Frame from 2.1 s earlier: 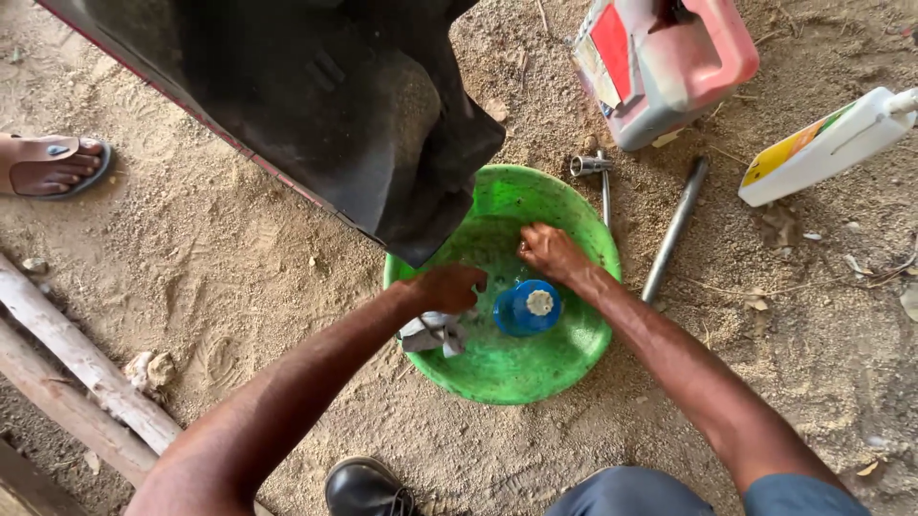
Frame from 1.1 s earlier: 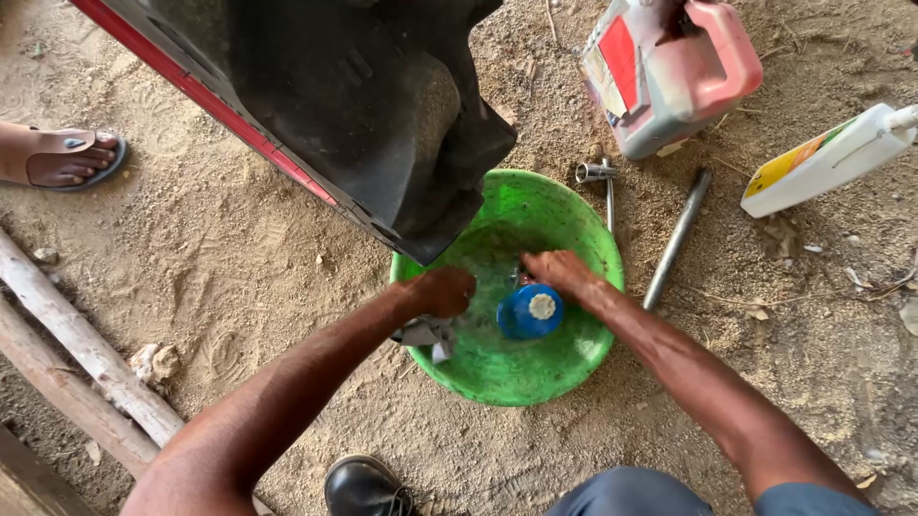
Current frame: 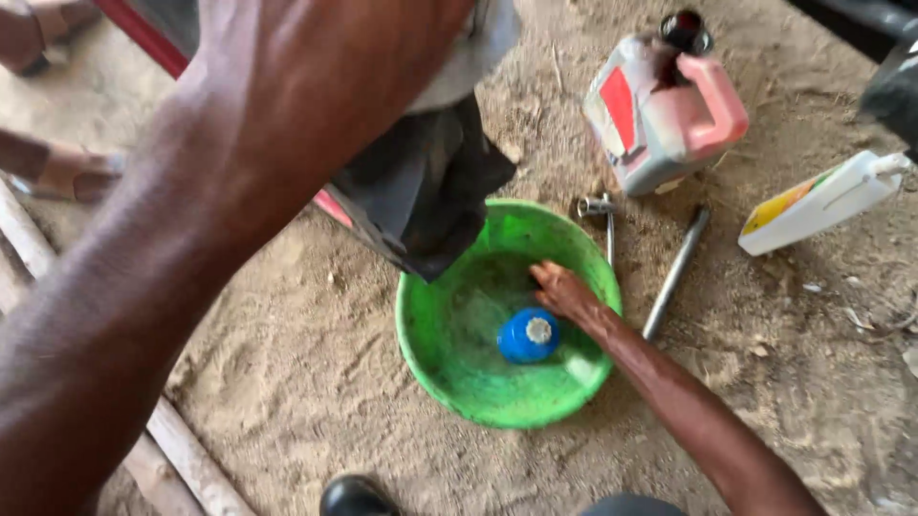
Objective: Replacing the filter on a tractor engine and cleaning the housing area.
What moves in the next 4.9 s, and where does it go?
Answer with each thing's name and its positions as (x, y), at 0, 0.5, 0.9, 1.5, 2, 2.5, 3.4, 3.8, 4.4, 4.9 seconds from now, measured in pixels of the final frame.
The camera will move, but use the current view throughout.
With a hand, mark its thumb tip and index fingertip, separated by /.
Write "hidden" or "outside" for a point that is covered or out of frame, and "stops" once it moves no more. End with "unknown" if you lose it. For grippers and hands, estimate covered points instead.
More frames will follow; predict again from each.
small round metal part: hidden hidden hidden (520, 275) (502, 288) (497, 286) (490, 288) (495, 284) (496, 291) (500, 275)
right hand: (537, 294)/(535, 267) (536, 283)/(535, 260) (536, 288)/(535, 263) (535, 257)/(531, 254) (528, 259)/(519, 261) (542, 266)/(539, 267) (541, 271)/(540, 270) (551, 273)/(549, 270) (526, 262)/(517, 262) (547, 271)/(544, 263)

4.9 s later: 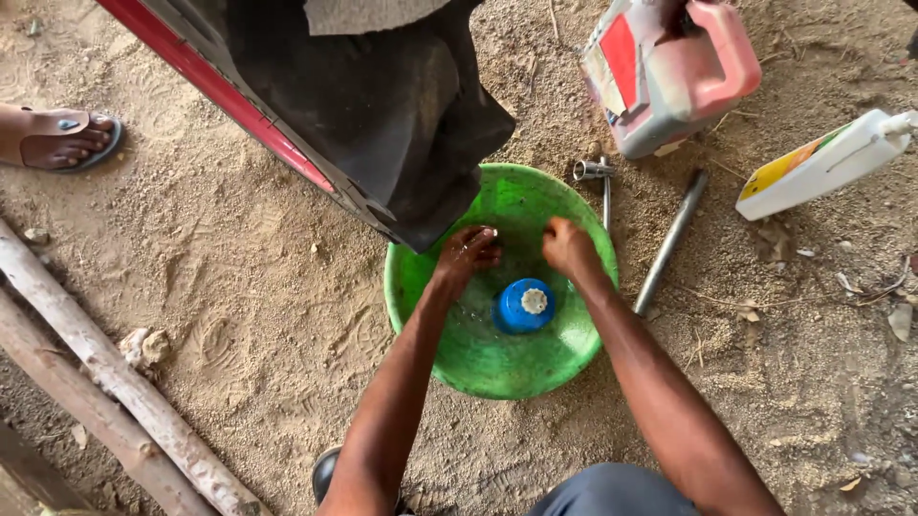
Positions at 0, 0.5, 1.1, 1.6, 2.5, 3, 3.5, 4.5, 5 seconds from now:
small round metal part: (489, 241) (514, 223) (522, 223) (489, 242) (486, 248) (498, 246) (520, 234) (553, 224) (562, 228)
left hand: (489, 234)/(493, 230) (502, 227)/(507, 222) (514, 219)/(516, 213) (480, 236)/(486, 233) (484, 231)/(492, 243) (494, 231)/(504, 230) (517, 232)/(528, 236) (548, 235)/(549, 215) (553, 229)/(555, 220)
right hand: (538, 235)/(535, 227) (518, 230)/(511, 214) (532, 219)/(517, 210) (512, 235)/(503, 237) (508, 229)/(498, 232) (518, 224)/(509, 227) (522, 233)/(517, 226) (564, 232)/(557, 222) (578, 225)/(566, 225)

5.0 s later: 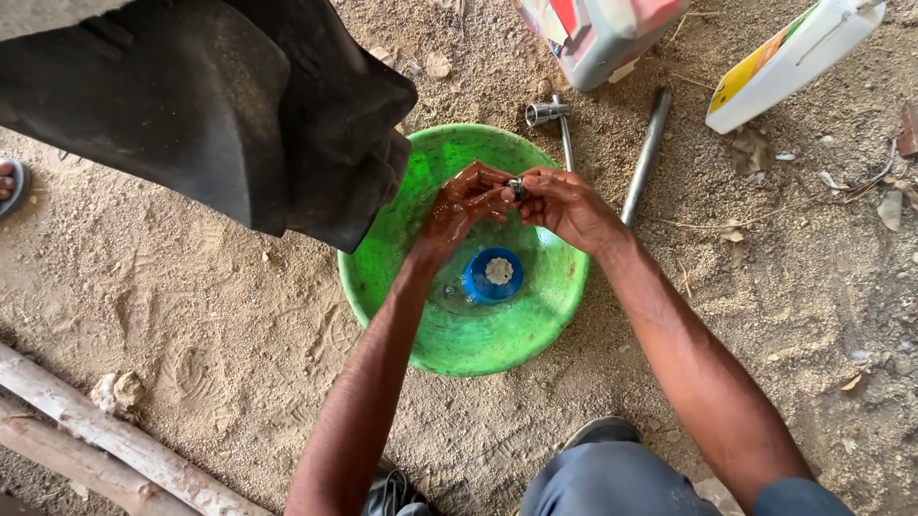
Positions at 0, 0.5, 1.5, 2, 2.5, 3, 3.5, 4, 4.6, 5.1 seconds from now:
small round metal part: (516, 188) (503, 175) (451, 187) (519, 176) (455, 195) (470, 169) (503, 133) (498, 146) (493, 161) (491, 151)
left hand: (508, 190)/(508, 180) (443, 201)/(439, 195) (450, 192)/(463, 202) (460, 177)/(463, 177) (440, 199)/(450, 195) (450, 173)/(467, 170) (479, 133)/(491, 124) (480, 139)/(487, 132) (478, 151)/(483, 142) (471, 148)/(479, 136)
right hand: (531, 182)/(520, 184) (516, 185)/(505, 173) (447, 193)/(452, 188) (511, 166)/(508, 179) (468, 179)/(458, 184) (469, 173)/(464, 172) (504, 136)/(502, 147) (521, 177)/(526, 177) (510, 169)/(503, 154) (498, 170)/(497, 137)

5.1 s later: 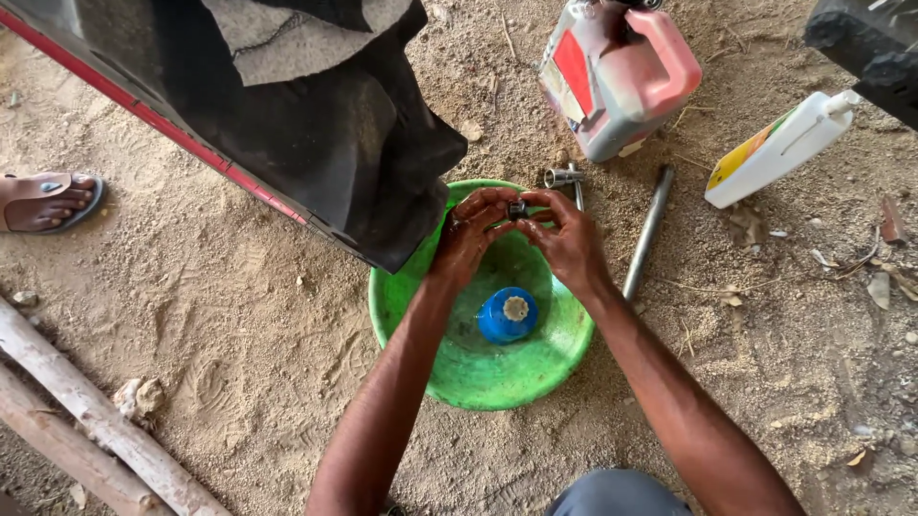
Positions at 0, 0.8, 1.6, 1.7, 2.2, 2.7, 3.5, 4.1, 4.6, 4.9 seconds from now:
small round metal part: (516, 209) (545, 197) (529, 205) (529, 205) (530, 210) (541, 197) (547, 203) (572, 209) (588, 213) (575, 217)
left hand: (500, 206)/(507, 196) (511, 196)/(518, 175) (516, 204)/(518, 190) (516, 205)/(520, 192) (517, 204)/(524, 197) (543, 212)/(541, 183) (552, 222)/(547, 192) (548, 227)/(538, 205) (534, 224)/(526, 205) (533, 222)/(530, 212)
right hand: (522, 226)/(523, 198) (553, 214)/(550, 180) (525, 225)/(528, 194) (525, 226)/(528, 197) (525, 228)/(529, 198) (559, 203)/(548, 202) (567, 201)/(552, 217) (544, 208)/(531, 215) (579, 213)/(576, 214) (574, 223)/(570, 215)

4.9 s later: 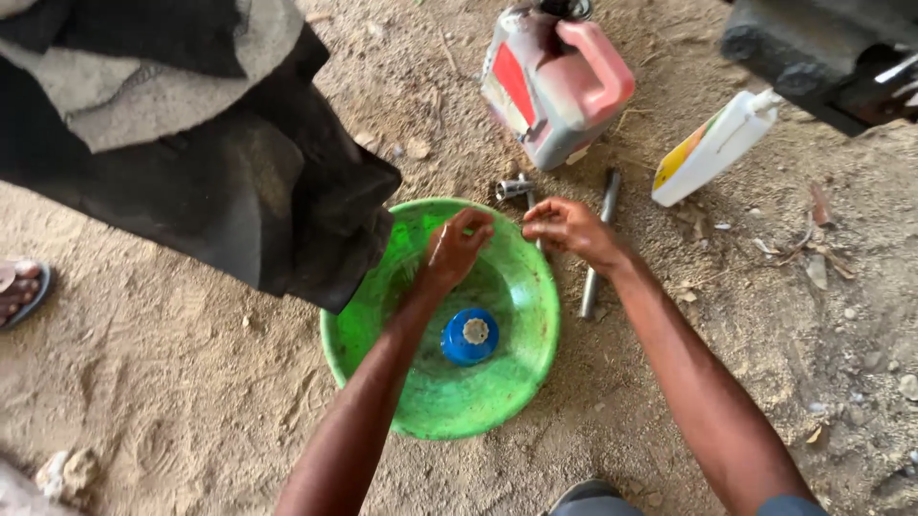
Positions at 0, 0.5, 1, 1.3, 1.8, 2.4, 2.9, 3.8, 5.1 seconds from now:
small round metal part: (531, 219) (500, 218) (607, 178) (625, 167) (628, 149) stops
steel pipe: (602, 229) (602, 229) (602, 229) (602, 229) (602, 229) (602, 229) (650, 226) (692, 79) (692, 79)
T-handle socket wrench: (524, 193) (524, 193) (524, 193) (524, 193) (524, 193) (524, 193) (524, 193) (590, 201) (721, 133)
left hand: (491, 228)/(488, 218) (482, 222)/(492, 216) (548, 194)/(551, 192) (596, 203)/(607, 164) (601, 203)/(608, 177) (588, 231)/(597, 218) (596, 239)/(603, 224) (564, 199)/(571, 193) (560, 210)/(566, 205)
right hand: (531, 226)/(526, 218) (499, 224)/(499, 210) (602, 169)/(604, 163) (616, 158)/(624, 158) (627, 148)/(624, 142) (615, 250)/(633, 251) (620, 241)/(632, 251) (572, 233)/(582, 237) (725, 105)/(723, 101)

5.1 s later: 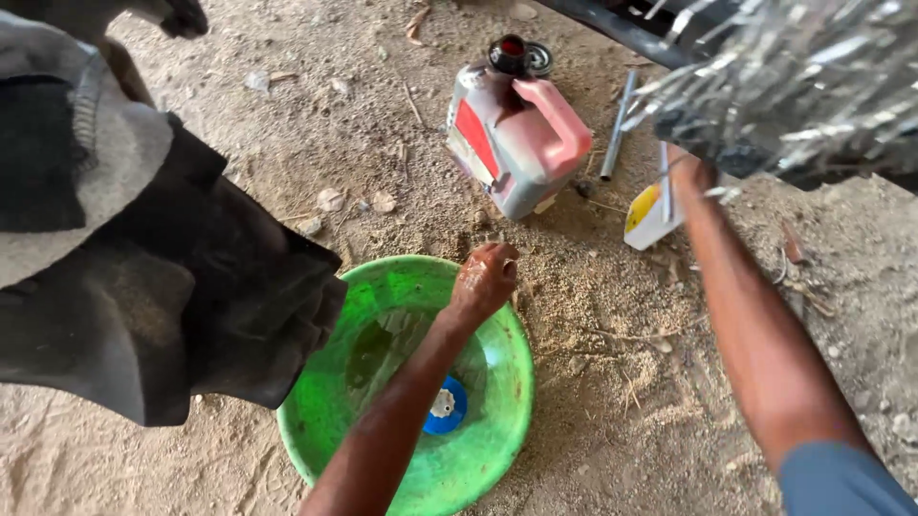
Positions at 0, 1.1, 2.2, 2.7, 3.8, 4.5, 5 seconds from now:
T-handle socket wrench: (666, 179) (670, 116) stops
red and grey oil jug: (514, 138) (528, 138) (581, 221) (631, 323) (650, 343) stops
blue bottle with white cap: (445, 406) (445, 406) (445, 406) hidden (530, 318) (526, 327) (532, 328)
left hand: (508, 263)/(514, 258) (490, 274)/(487, 252) (509, 313)/(503, 301) (482, 401)/(482, 380) (519, 254)/(486, 226) (473, 235)/(479, 205) (495, 245)/(504, 239)
right hand: (669, 151)/(668, 146) (570, 140)/(594, 110) (623, 238)/(639, 208) (690, 361)/(698, 326) (528, 337)/(557, 259) (516, 352)/(564, 271) (514, 334)/(581, 275)

